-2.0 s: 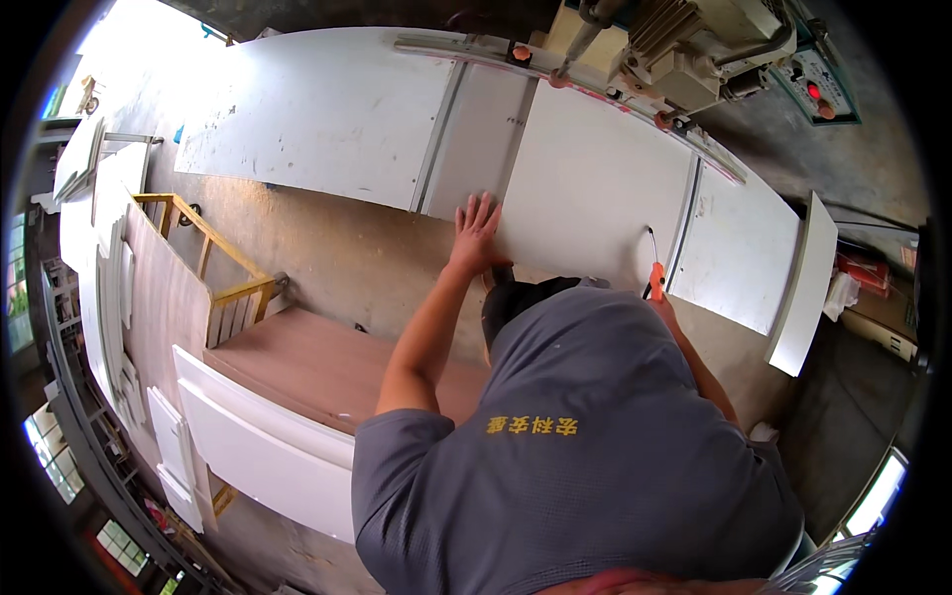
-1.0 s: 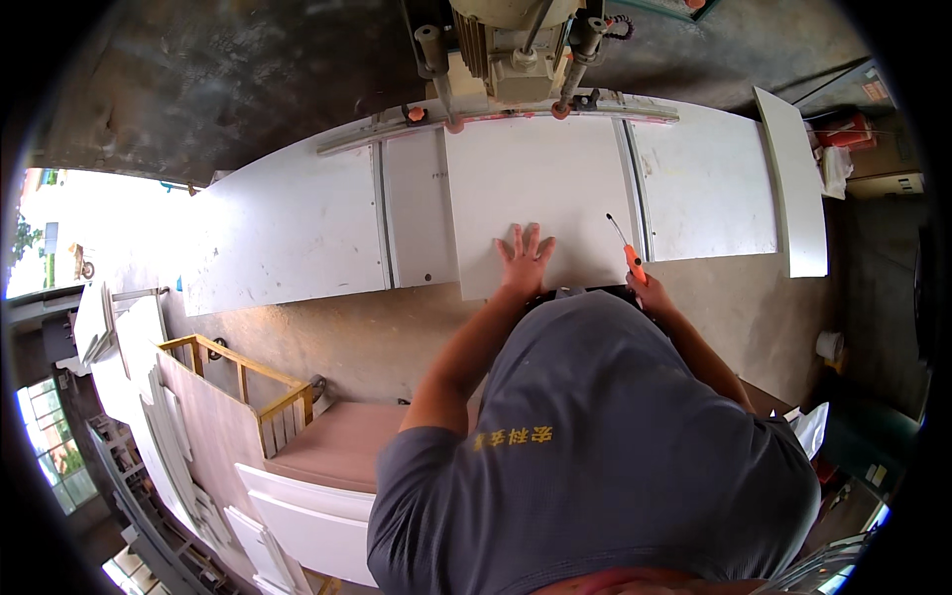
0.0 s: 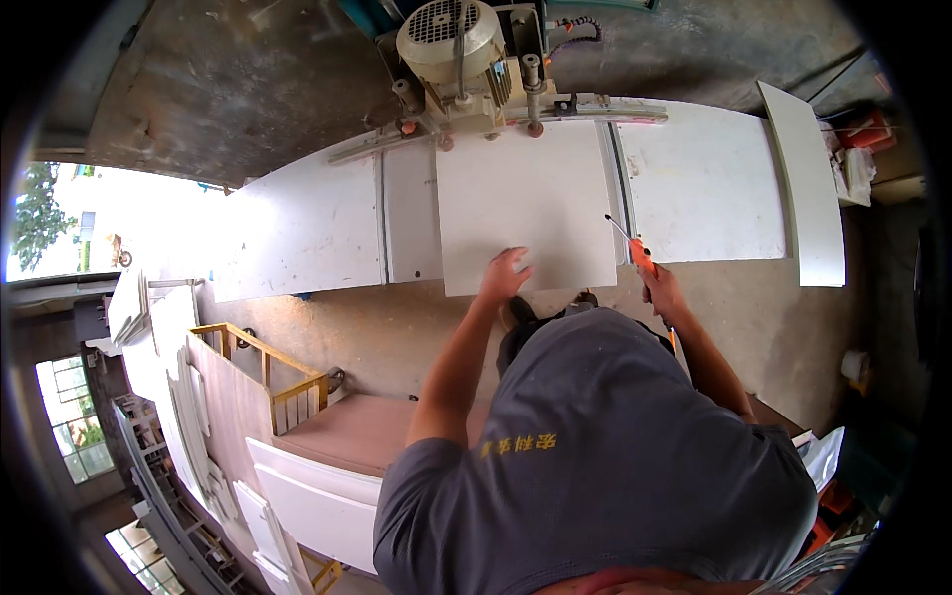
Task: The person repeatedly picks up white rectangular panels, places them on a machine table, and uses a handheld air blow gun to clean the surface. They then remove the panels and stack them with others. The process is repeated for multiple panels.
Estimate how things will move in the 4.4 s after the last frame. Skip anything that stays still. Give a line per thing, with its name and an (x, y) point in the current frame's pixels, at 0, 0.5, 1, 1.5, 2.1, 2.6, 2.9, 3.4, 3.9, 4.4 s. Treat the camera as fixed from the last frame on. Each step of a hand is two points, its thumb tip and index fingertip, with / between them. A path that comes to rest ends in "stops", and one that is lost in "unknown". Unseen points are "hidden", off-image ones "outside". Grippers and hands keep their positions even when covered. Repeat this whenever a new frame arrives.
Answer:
orange air blow gun: (640, 254) (655, 281) (613, 280) (586, 284) (585, 283) (584, 291) (578, 291) (585, 282) (597, 253) (599, 254)
square white panel: (527, 208) (526, 209) (482, 247) (470, 222) stops
left hand: (533, 270)/(526, 250) (486, 275)/(502, 276) (433, 317)/(448, 314) (440, 298)/(440, 291) (440, 288)/(443, 283) (449, 284)/(465, 286) (468, 276)/(494, 284) stops
right hand: (641, 269)/(641, 278) (656, 291)/(652, 300) (613, 296)/(614, 302) (587, 301)/(589, 304) (584, 302)/(588, 298) (582, 309)/(586, 305) (575, 309)/(581, 303) (581, 297)/(587, 297) (602, 266)/(598, 280) (608, 264)/(603, 282)

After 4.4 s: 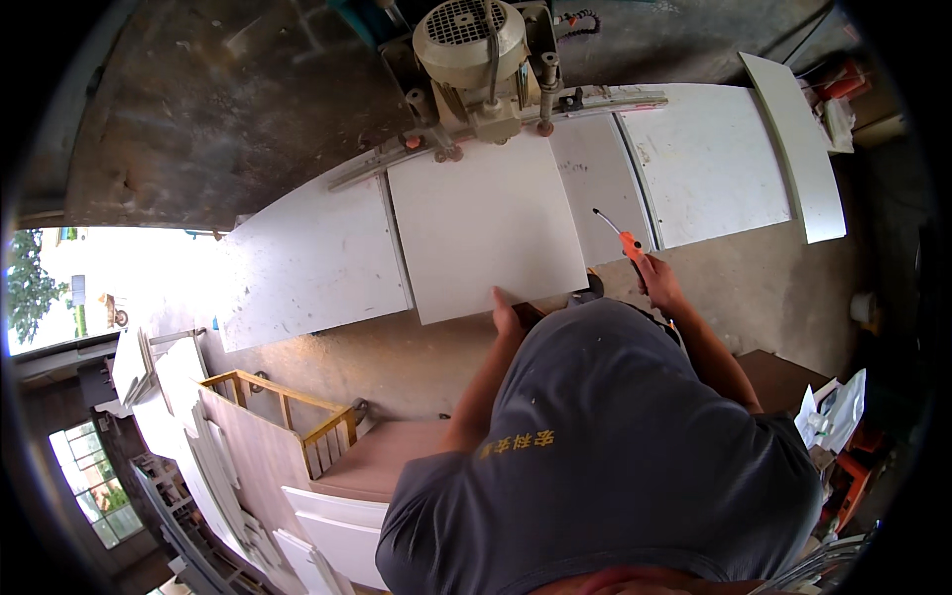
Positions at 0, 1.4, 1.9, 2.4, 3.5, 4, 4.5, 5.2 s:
orange air blow gun: (629, 245) (567, 188) (677, 208) (499, 222) (410, 386) (412, 387) (427, 402) (427, 390)
square white panel: (486, 226) (501, 248) (472, 312) (534, 544) (679, 526) (678, 524) (691, 544) (700, 520)
left hand: (494, 289)/(516, 289) (511, 320)/(517, 310) (491, 364)/(487, 354) (607, 511)/(587, 514) (708, 450)/(704, 454) (702, 451)/(699, 460) (724, 479)/(719, 485) (738, 450)/(731, 457)
right hand: (640, 254)/(636, 272) (567, 188)/(593, 207) (679, 206)/(676, 218) (501, 229)/(499, 234) (423, 373)/(423, 372) (423, 375)/(424, 370) (437, 389)/(435, 385) (436, 377)/(438, 374)

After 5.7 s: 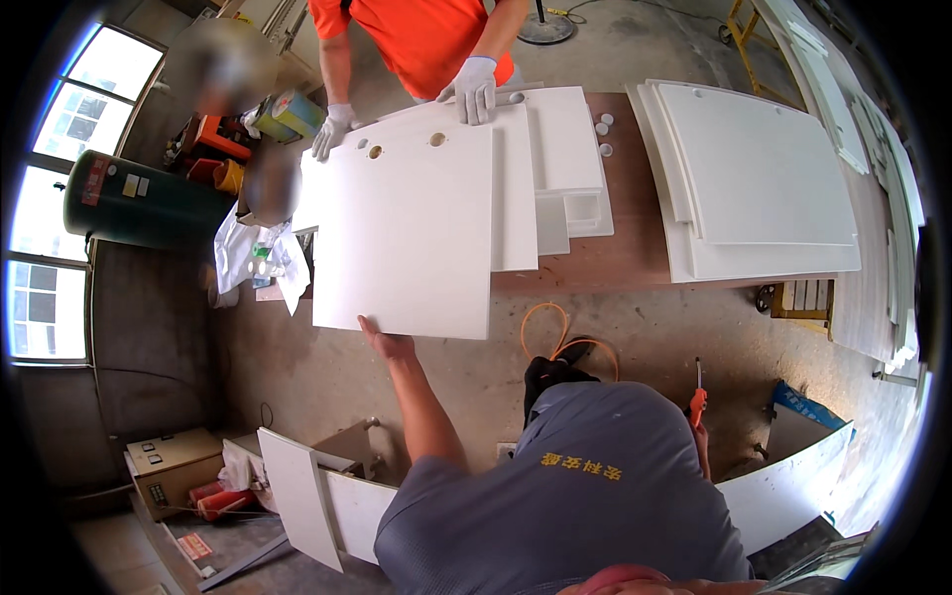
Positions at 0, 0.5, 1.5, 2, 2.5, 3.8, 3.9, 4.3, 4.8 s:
orange air blow gun: (698, 405) (695, 398) (728, 399) (771, 467) (844, 442) (890, 386) (890, 379) (882, 368) hidden
square white panel: (405, 229) (403, 222) (423, 163) hidden hidden hidden hidden hidden hidden
left hand: (362, 315)/(371, 296) (378, 301)/(384, 293) (466, 254)/(438, 257) (796, 313)/(794, 313) (865, 354)/(863, 357) (896, 297)/(892, 292) (890, 295)/(885, 291) (878, 298)/(873, 297) unknown
right hand: (686, 419)/(683, 419) (685, 410)/(682, 411) (725, 408)/(714, 408) (770, 472)/(757, 463) (846, 448)/(834, 442) (886, 383)/(892, 378) (888, 379)/(895, 374) (882, 370)/(885, 370) unknown

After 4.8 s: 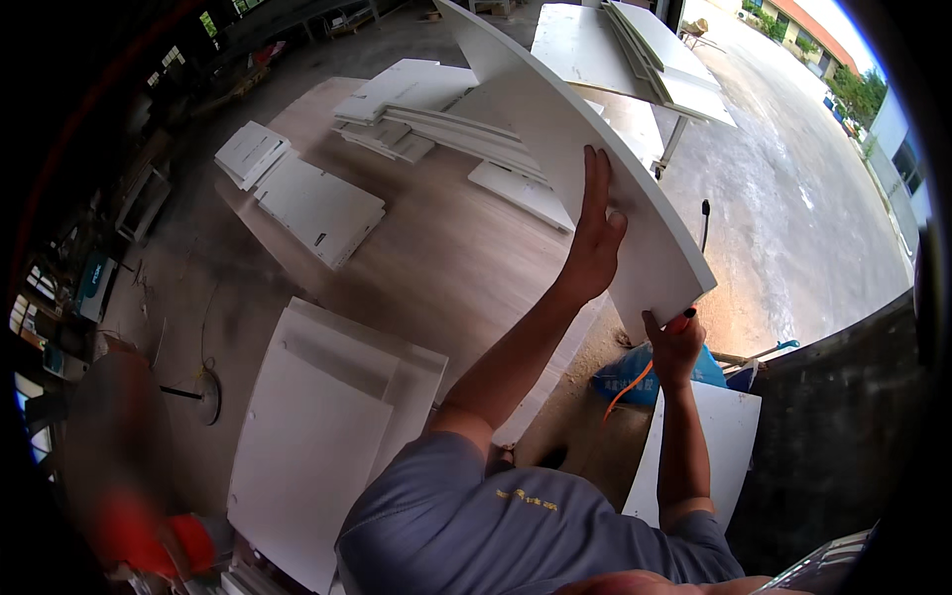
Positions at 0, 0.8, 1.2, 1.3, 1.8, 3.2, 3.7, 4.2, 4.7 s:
orange air blow gun: (680, 321) hidden hidden hidden hidden outside outside outside outside
long white panel with printed film: (595, 164) (696, 437) outside outside outside hidden outside outside outside
left hand: (625, 212)/(590, 157) (618, 331)/(637, 339) (758, 464)/(779, 445) outside/(783, 568) outside outside outside outside outside
right hand: (648, 315)/(664, 303) outside outside outside outside outside outside outside outside

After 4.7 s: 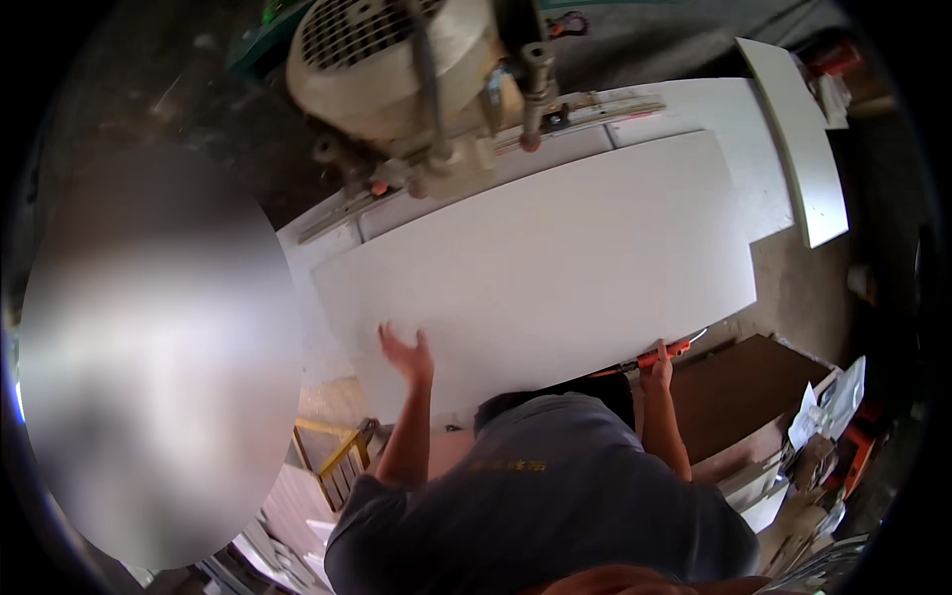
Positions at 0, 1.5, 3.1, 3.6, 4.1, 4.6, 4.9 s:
orange air blow gun: (663, 353) (806, 236) (866, 229) (849, 182) (832, 180) (828, 182) (834, 193)
long white panel with printed film: (543, 275) (612, 229) (603, 230) stops
narrow white board: (800, 137) (814, 163) (852, 141) (825, 113) (818, 103) stops
left hand: (417, 335)/(389, 332) (720, 239)/(710, 244) (813, 141)/(807, 140) (791, 104)/(786, 105) (810, 162)/(807, 170) (834, 217)/(831, 222) (836, 220)/(833, 224)
right hand: (663, 338)/(657, 336) (804, 222)/(799, 228) (862, 222)/(853, 220) (842, 177)/(837, 175) (827, 175)/(822, 176) (827, 176)/(821, 179) (831, 188)/(827, 192)

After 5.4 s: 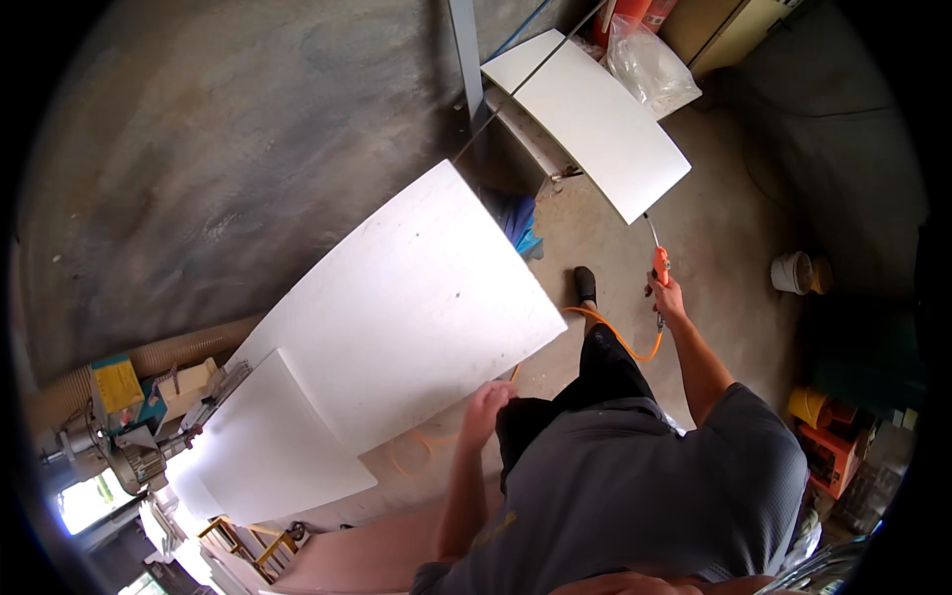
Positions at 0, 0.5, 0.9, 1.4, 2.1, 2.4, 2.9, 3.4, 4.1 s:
orange air blow gun: (660, 266) (473, 401) (402, 465) (381, 474) (475, 458) (421, 465) (395, 448) (384, 451) (308, 461)
long white panel with printed film: (268, 446) (268, 446) (268, 446) (258, 460) (305, 442) (291, 446) (277, 431) (279, 429) (267, 443)
left hand: (503, 392)/(511, 389) (354, 470)/(364, 470) (318, 513)/(324, 509) (262, 496)/(278, 499) (317, 496)/(332, 494) (284, 502)/(291, 498) (271, 487)/(278, 485) (280, 486)/(292, 487) (286, 488)/(301, 498)
right hand: (648, 279)/(646, 283) (473, 416)/(488, 414) (407, 480)/(420, 477) (378, 483)/(385, 474) (462, 455)/(466, 444) (413, 468)/(419, 454) (382, 446)/(390, 436) (375, 451)/(382, 446) (306, 471)/(319, 464)

